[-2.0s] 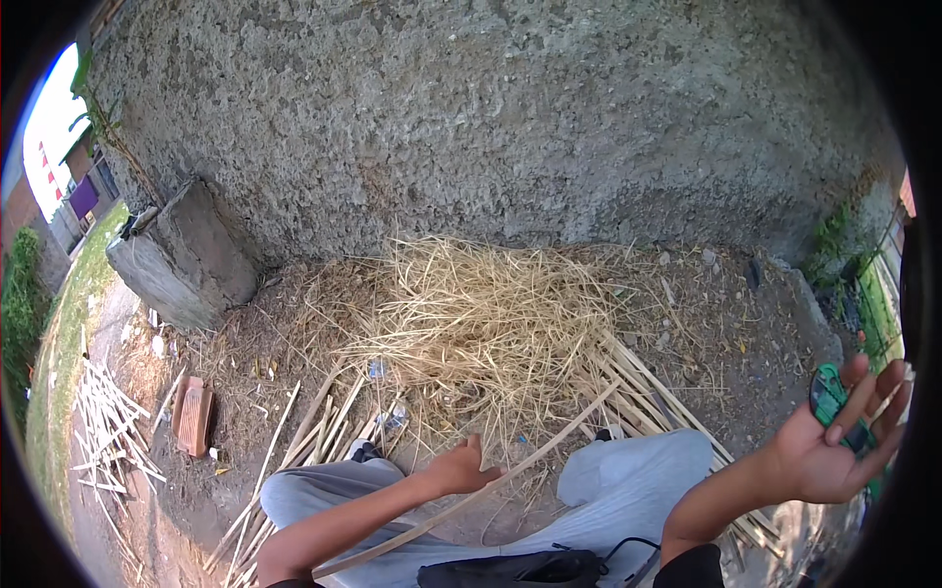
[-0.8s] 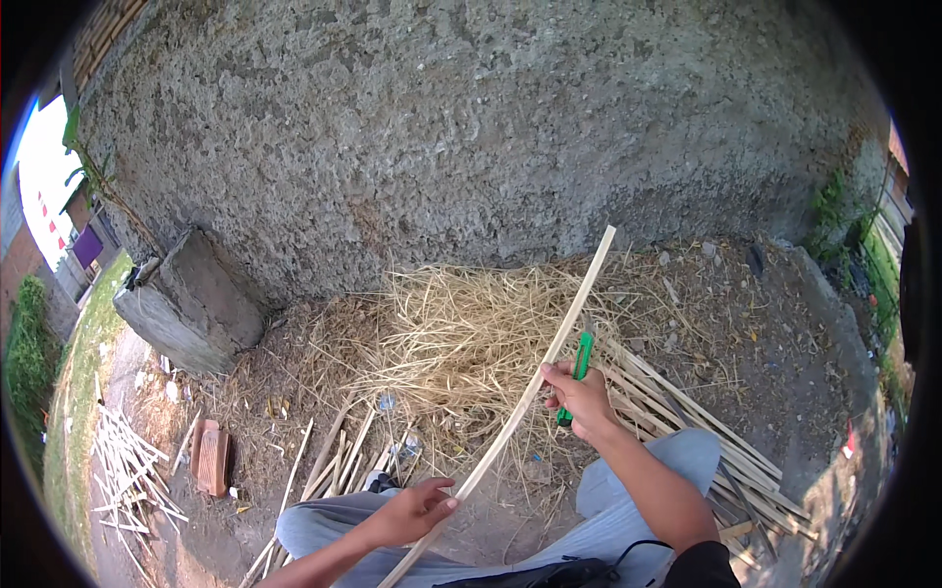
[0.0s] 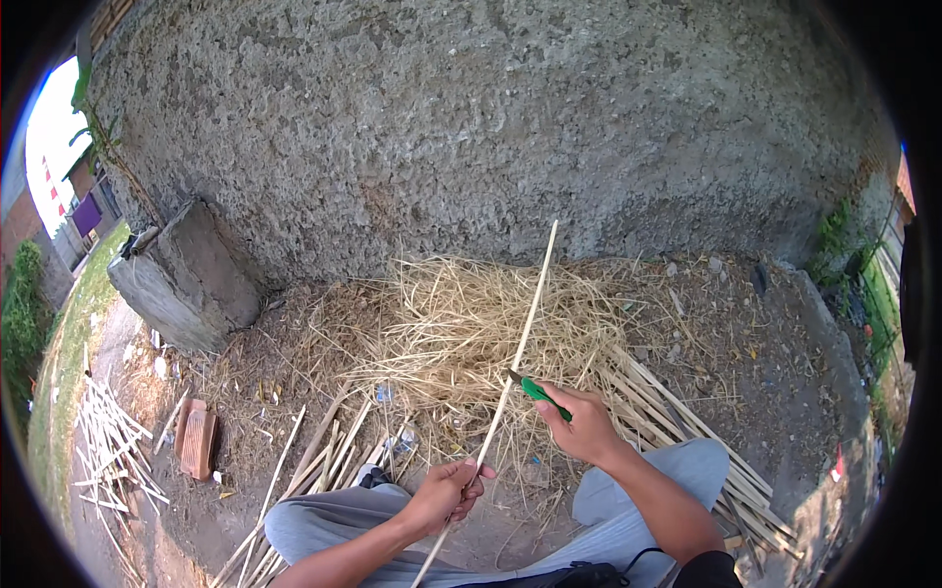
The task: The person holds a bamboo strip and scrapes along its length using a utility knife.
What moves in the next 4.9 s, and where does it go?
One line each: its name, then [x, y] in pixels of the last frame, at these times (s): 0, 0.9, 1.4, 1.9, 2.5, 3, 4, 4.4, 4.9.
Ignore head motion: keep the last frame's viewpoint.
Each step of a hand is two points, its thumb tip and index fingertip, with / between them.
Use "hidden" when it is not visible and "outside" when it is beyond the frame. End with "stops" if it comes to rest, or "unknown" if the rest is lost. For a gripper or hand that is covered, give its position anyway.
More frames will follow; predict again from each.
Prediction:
long bamboo strip: [484, 448] [501, 474] [492, 464] [497, 448] [516, 489] [493, 453] [477, 469] [489, 485] [480, 490]
green utility knife: [540, 394] [593, 366] [614, 338] [546, 414] [658, 321] [560, 399] [535, 400] [591, 355] [632, 365]
left hand: [474, 462]/[489, 479] [474, 494]/[475, 515] [473, 488]/[477, 508] [476, 474]/[481, 496] [486, 507]/[486, 534] [475, 477]/[491, 499] [467, 483]/[474, 503] [470, 499]/[473, 520] [464, 502]/[462, 523]
right hand: [541, 403]/[541, 385] [586, 376]/[589, 364] [614, 343]/[614, 343] [548, 421]/[546, 406] [654, 325]/[653, 328] [562, 403]/[561, 394] [541, 403]/[544, 389] [586, 361]/[588, 361] [627, 364]/[637, 376]

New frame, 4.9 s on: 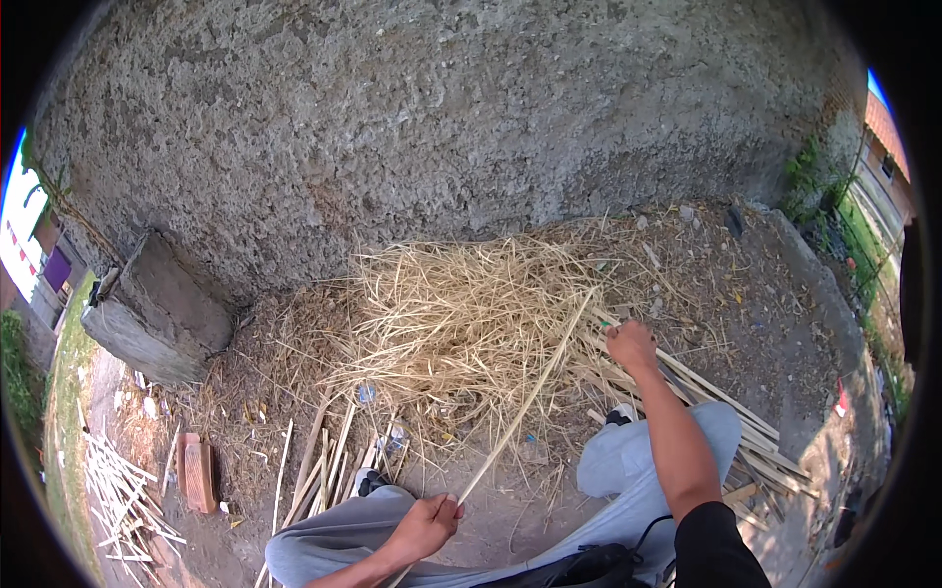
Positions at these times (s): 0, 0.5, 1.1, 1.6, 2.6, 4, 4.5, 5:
long bamboo strip: [474, 484] [463, 467] [474, 466] [481, 481] [465, 464] [488, 459] [504, 467] [470, 453]
green utility knife: [615, 328] [583, 346] [576, 329] [600, 322] [599, 292] [636, 290] [640, 287] [599, 335]
left hand: [460, 498]/[462, 519] [464, 477]/[469, 490] [469, 492]/[464, 500] [468, 507]/[456, 519] [456, 500]/[441, 506] [460, 510]/[449, 515] [470, 520]/[458, 522] [451, 482]/[470, 502]
right hand: [610, 328]/[623, 338] [585, 349]/[602, 354] [582, 328]/[580, 335] [596, 323]/[600, 327] [604, 295]/[603, 295] [611, 275]/[610, 284] [616, 286]/[613, 297] [577, 319]/[580, 336]

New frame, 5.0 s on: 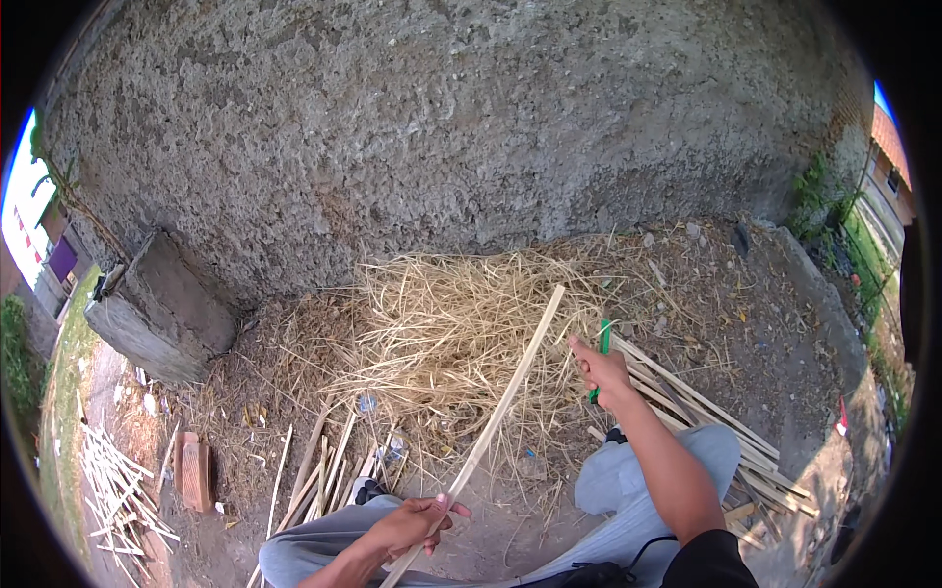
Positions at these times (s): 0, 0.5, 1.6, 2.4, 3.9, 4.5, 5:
green utility knife: [602, 353] [566, 417] [498, 431] [506, 413] [585, 348] [516, 409] [511, 427]
left hand: [448, 495]/[466, 516] [445, 473]/[463, 494] [448, 483]/[460, 510] [445, 492]/[451, 512] [447, 510]/[446, 531] [453, 486]/[456, 505] [459, 488]/[460, 503]
right hand: [581, 336]/[583, 354] [565, 417]/[573, 411] [501, 441]/[498, 424] [508, 421]/[510, 400] [585, 348]/[593, 354] [518, 416]/[522, 403] [510, 440]/[512, 420]

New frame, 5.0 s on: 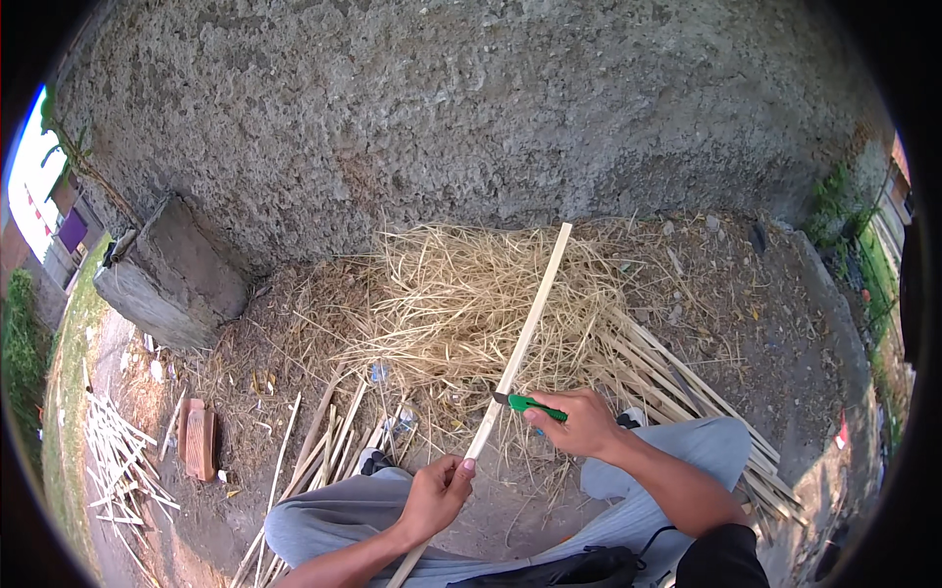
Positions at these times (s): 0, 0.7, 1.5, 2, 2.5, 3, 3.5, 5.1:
long bamboo strip: [484, 429] [489, 434] [454, 382] [440, 396] [450, 329] [624, 191] [646, 223] [648, 236]
green utility knife: [528, 404] [563, 375] [568, 356] [552, 369] [582, 338] [590, 350] [611, 340] [586, 349]
left hand: [471, 465]/[471, 480] [476, 469]/[474, 483] [459, 384]/[433, 393] [439, 392]/[414, 410] [438, 387]/[412, 357] [522, 445]/[510, 415] [512, 449]/[514, 445] [491, 437]/[475, 449]
right hand: [527, 417]/[528, 398] [537, 390]/[546, 358] [560, 366]/[581, 359] [558, 375]/[567, 366] [557, 350]/[579, 362] [564, 342]/[555, 353] [586, 327]/[582, 342] [563, 346]/[564, 359]

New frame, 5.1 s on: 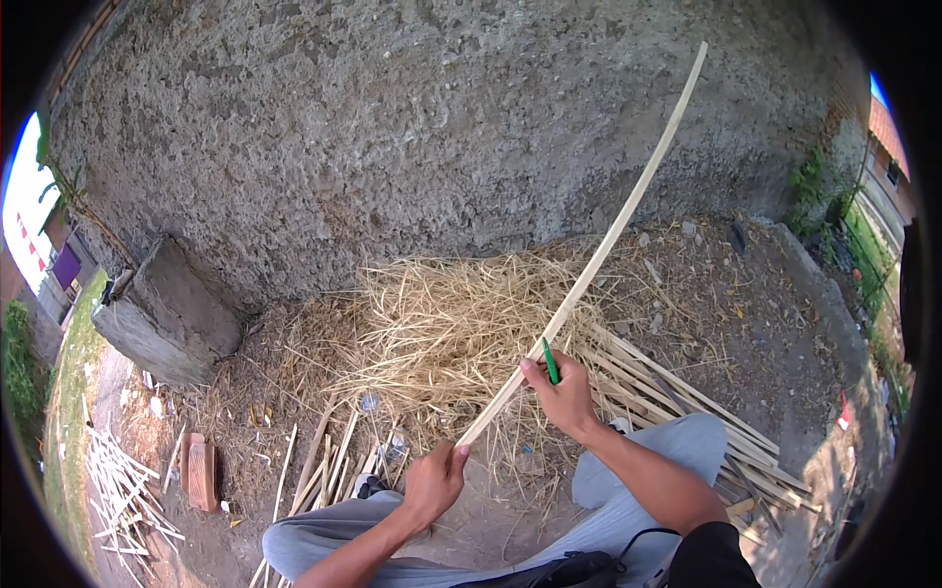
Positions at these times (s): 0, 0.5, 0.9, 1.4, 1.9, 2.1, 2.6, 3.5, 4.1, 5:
long bamboo strip: [603, 251] [574, 309] [558, 328] [539, 343] [541, 349] [540, 349] [551, 351] [535, 355] [526, 346] [488, 371]
green utility knife: [551, 363] [645, 303] [628, 318] [614, 329] [615, 330] [606, 335] [594, 345] [588, 347] [551, 360] [491, 423]
left hand: [469, 451]/[456, 464] [384, 421]/[365, 430] [397, 419]/[372, 384] [392, 416]/[388, 400] [396, 412]/[385, 397] [409, 418]/[388, 389] [432, 426]/[412, 397] [424, 425]/[414, 421] [425, 429]/[417, 434] [436, 447]/[443, 483]
right hand: [528, 362]/[532, 374] [643, 280]/[621, 278] [600, 309]/[593, 313] [580, 318]/[579, 330] [577, 319]/[579, 331] [567, 327]/[569, 337] [548, 344]/[550, 348] [541, 355]/[543, 355] [536, 365]/[534, 361] [494, 430]/[495, 415]

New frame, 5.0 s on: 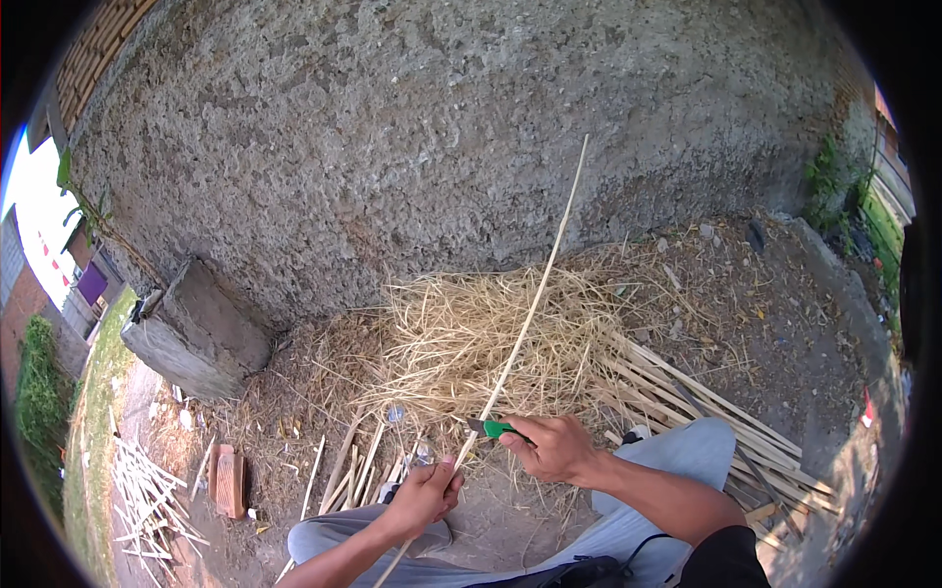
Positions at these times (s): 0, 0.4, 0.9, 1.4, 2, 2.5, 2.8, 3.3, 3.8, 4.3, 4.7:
long bamboo strip: [500, 382] [492, 397] [498, 416] [540, 419] [489, 406] [489, 405] [495, 408] [545, 409] [520, 405] [487, 404] [486, 406]
green utility knife: [502, 431] [493, 450] [531, 376] [629, 298] [496, 446] [486, 467] [505, 434] [599, 315] [550, 370] [490, 468] [486, 463]
left hand: [451, 454]/[456, 488] [451, 476]/[457, 509] [451, 493]/[457, 527] [456, 515]/[454, 543] [450, 487]/[457, 518] [452, 487]/[458, 518] [455, 491]/[460, 525] [470, 517]/[470, 546] [459, 505]/[470, 534] [453, 498]/[463, 515] [453, 498]/[459, 518]
right hand: [505, 438]/[507, 424] [494, 456]/[498, 443] [529, 379]/[537, 373] [619, 299]/[625, 304] [496, 454]/[501, 440] [489, 476]/[493, 461] [505, 441]/[512, 426] [593, 317]/[598, 318] [551, 371]/[553, 370] [493, 478]/[496, 462] [488, 475]/[494, 451]

